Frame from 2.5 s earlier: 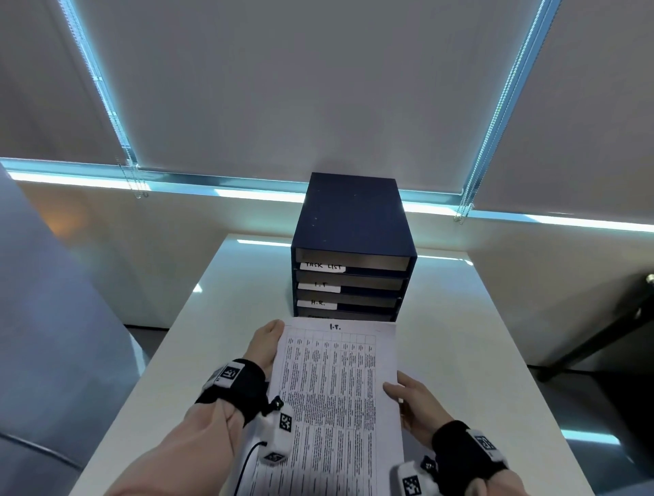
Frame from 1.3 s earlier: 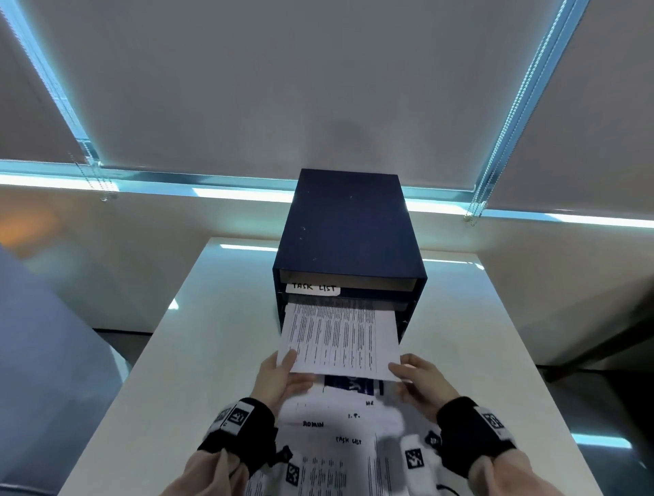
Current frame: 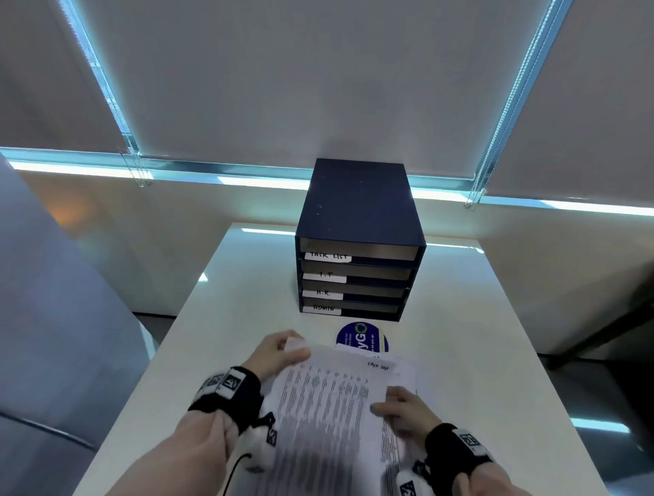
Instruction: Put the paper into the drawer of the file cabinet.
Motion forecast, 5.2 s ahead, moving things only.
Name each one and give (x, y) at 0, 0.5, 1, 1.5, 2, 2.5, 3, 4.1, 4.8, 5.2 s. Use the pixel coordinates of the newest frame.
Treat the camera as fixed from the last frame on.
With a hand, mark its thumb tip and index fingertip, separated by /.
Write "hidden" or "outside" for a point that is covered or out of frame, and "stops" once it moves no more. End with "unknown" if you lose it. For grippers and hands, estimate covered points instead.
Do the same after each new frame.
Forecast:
printed sheet marked Task List: (325, 430) (336, 377) (349, 344) (354, 274) hidden hidden hidden hidden hidden hidden
printed sheet marked Admin: (347, 475) (347, 475) (347, 475) (347, 475) (347, 475) (347, 419) (347, 434) (342, 384) (351, 301) hidden
left hand: (311, 354)/(306, 352) (286, 295)/(296, 301) (300, 291)/(308, 295) (312, 296)/(321, 293) (325, 254)/(321, 245) (299, 380)/(293, 370) (315, 367)/(312, 365) (296, 325)/(288, 327) (307, 340)/(310, 336) (317, 308)/(317, 308)
right hand: (374, 413)/(382, 404) (382, 393)/(372, 378) (398, 356)/(392, 341) (393, 276)/(390, 271) (395, 260)/(395, 253) (388, 408)/(387, 402) (394, 411)/(399, 398) (383, 394)/(397, 380) (372, 329)/(382, 334) (376, 316)/(375, 311)

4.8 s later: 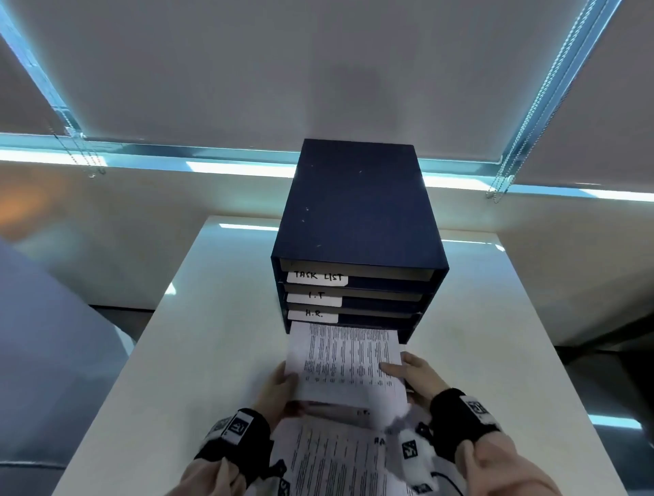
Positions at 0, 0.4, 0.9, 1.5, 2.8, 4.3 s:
printed sheet marked H.R.: (332, 462) (332, 462) (332, 462) (319, 490) (333, 415) hidden
left hand: (294, 376)/(298, 366) (305, 335)/(306, 332) (284, 426)/(288, 403) (268, 460)/(276, 427) (267, 388)/(281, 389) (295, 432)/(289, 429)
right hand: (373, 364)/(386, 362) (378, 342)/(377, 332) (400, 477)/(403, 461) outside/(383, 478) outside/(387, 476) (395, 412)/(390, 412)

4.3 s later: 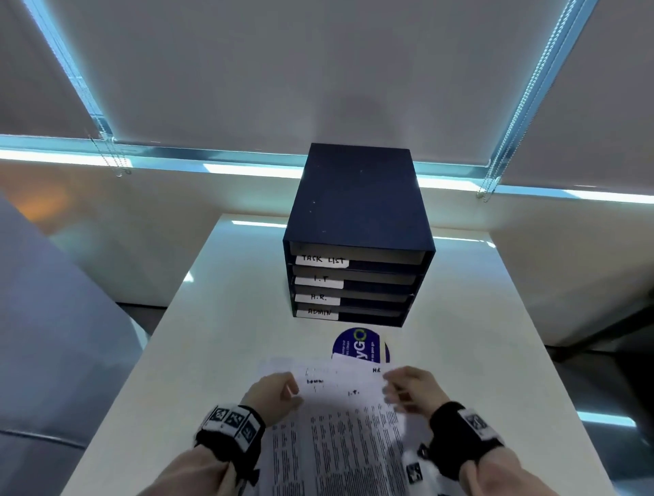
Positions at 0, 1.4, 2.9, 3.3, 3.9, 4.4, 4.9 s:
printed sheet marked I.T.: (349, 445) (337, 410) hidden hidden hidden hidden hidden
printed sheet marked Task List: hidden hidden (323, 441) (317, 472) (324, 408) (322, 403) (334, 397)
left hand: (301, 396)/(296, 394) (278, 315)/(275, 307) (311, 329)/(313, 332) (275, 432)/(270, 419) (278, 329)/(291, 332) (268, 308)/(279, 311) (273, 302)/(262, 302)
right hand: (390, 381)/(386, 383) (383, 412)/(387, 386) (376, 310)/(369, 305) (378, 453)/(381, 437) (383, 422)/(388, 398) (375, 387)/(365, 375) (382, 403)/(382, 377)

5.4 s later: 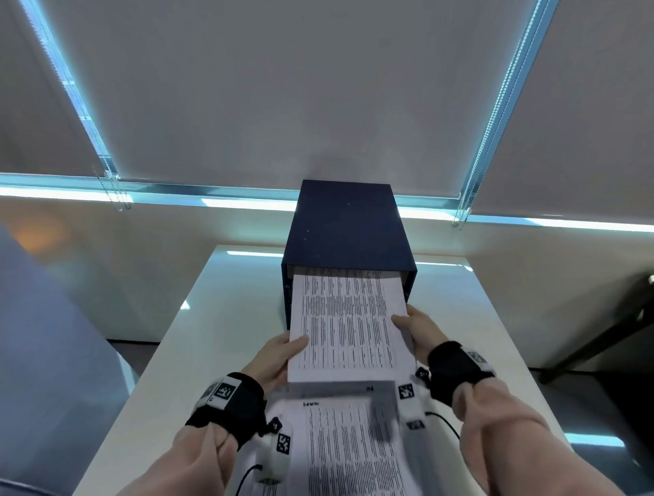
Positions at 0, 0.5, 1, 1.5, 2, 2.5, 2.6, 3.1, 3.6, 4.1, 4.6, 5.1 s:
printed sheet marked Task List: (347, 315) (345, 282) hidden hidden hidden hidden hidden hidden hidden hidden hidden hidden
printed sheet marked Admin: (342, 455) (342, 455) (342, 455) (344, 459) (337, 440) (341, 416) (343, 403) (344, 354) hidden hidden hidden hidden
printed sheet marked H.R.: hidden hidden hidden hidden hidden outside outside outside outside (331, 464) (335, 446) (337, 422)
left hand: (307, 338)/(315, 335) (309, 291)/(313, 289) (302, 410)/(301, 394) (311, 377)/(307, 380) (281, 349)/(297, 351) (286, 379)/(279, 386) (290, 386)/(280, 390) (299, 369)/(296, 364) (304, 347)/(309, 345) (299, 408)/(300, 386) (296, 394)/(282, 387) (296, 389)/(301, 385)
right hand: (394, 321)/(387, 310) (382, 302)/(381, 295) (380, 423)/(380, 425) (385, 439)/(388, 424) (376, 437)/(381, 421) (382, 439)/(397, 426) (379, 421)/(394, 409) (373, 359)/(376, 352) (373, 344)/(366, 340) (383, 445)/(390, 434) (390, 402)/(393, 402) (392, 374)/(394, 381)

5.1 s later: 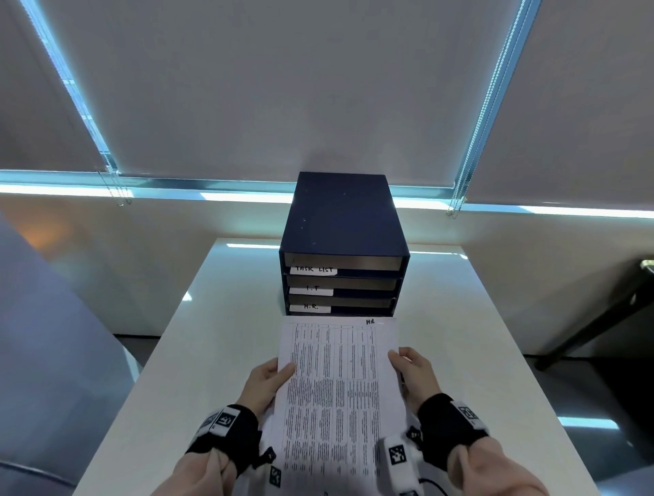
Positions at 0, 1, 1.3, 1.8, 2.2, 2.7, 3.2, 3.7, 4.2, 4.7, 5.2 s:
printed sheet marked H.R.: (334, 399) (339, 337) (342, 322) hidden hidden hidden hidden hidden hidden hidden hidden
printed sheet marked I.T.: (346, 347) (346, 347) (346, 347) (346, 347) (355, 409) (328, 423) (325, 389) (338, 301) (343, 266) hidden hidden
left hand: (295, 370)/(300, 366) (301, 356)/(300, 349) (299, 333)/(296, 328) (299, 372)/(296, 373) (328, 375)/(318, 384) (281, 345)/(290, 354) (278, 318)/(284, 325) (302, 336)/(305, 337) (308, 294)/(310, 291) (283, 402)/(283, 381) (301, 348)/(296, 352)
right hand: (387, 355)/(388, 361) (375, 335)/(385, 323) (379, 343)/(380, 336) (385, 369)/(383, 373) (397, 415)/(401, 396) (379, 406)/(370, 394) (382, 403)/(380, 387) (385, 326)/(382, 313) (376, 312)/(378, 305) (380, 417)/(381, 412) (360, 418)/(364, 412)

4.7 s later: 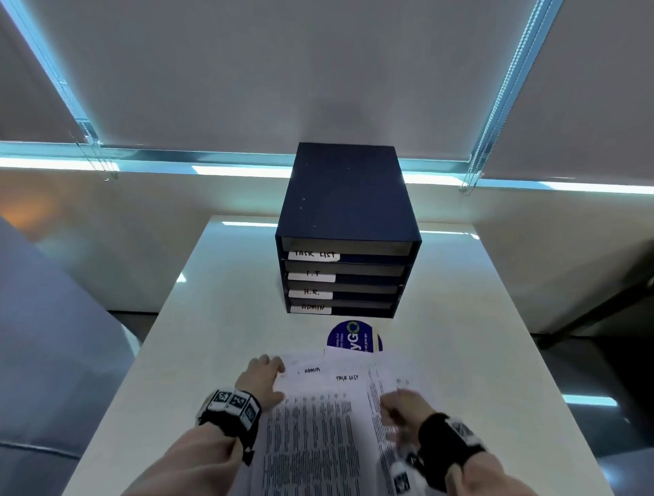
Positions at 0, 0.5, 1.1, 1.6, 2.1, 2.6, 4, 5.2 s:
printed sheet marked Task List: (315, 442) (324, 429) (324, 413) (348, 321) (348, 271) hidden hidden hidden
printed sheet marked Admin: (314, 370) (314, 370) (314, 370) (314, 370) (314, 370) (314, 370) (334, 386) (340, 329)
left hand: (282, 393)/(282, 370) (300, 344)/(295, 345) (264, 312)/(278, 319) (290, 297)/(301, 302) (294, 302)/(302, 299) (300, 299)/(309, 301) (277, 308)/(287, 306) (297, 339)/(303, 340)
right hand: (383, 410)/(384, 406) (362, 417)/(367, 408) (373, 407)/(363, 386) (401, 339)/(390, 319) (388, 309)/(390, 306) (378, 289)/(368, 284) (380, 406)/(369, 384) (372, 333)/(379, 332)

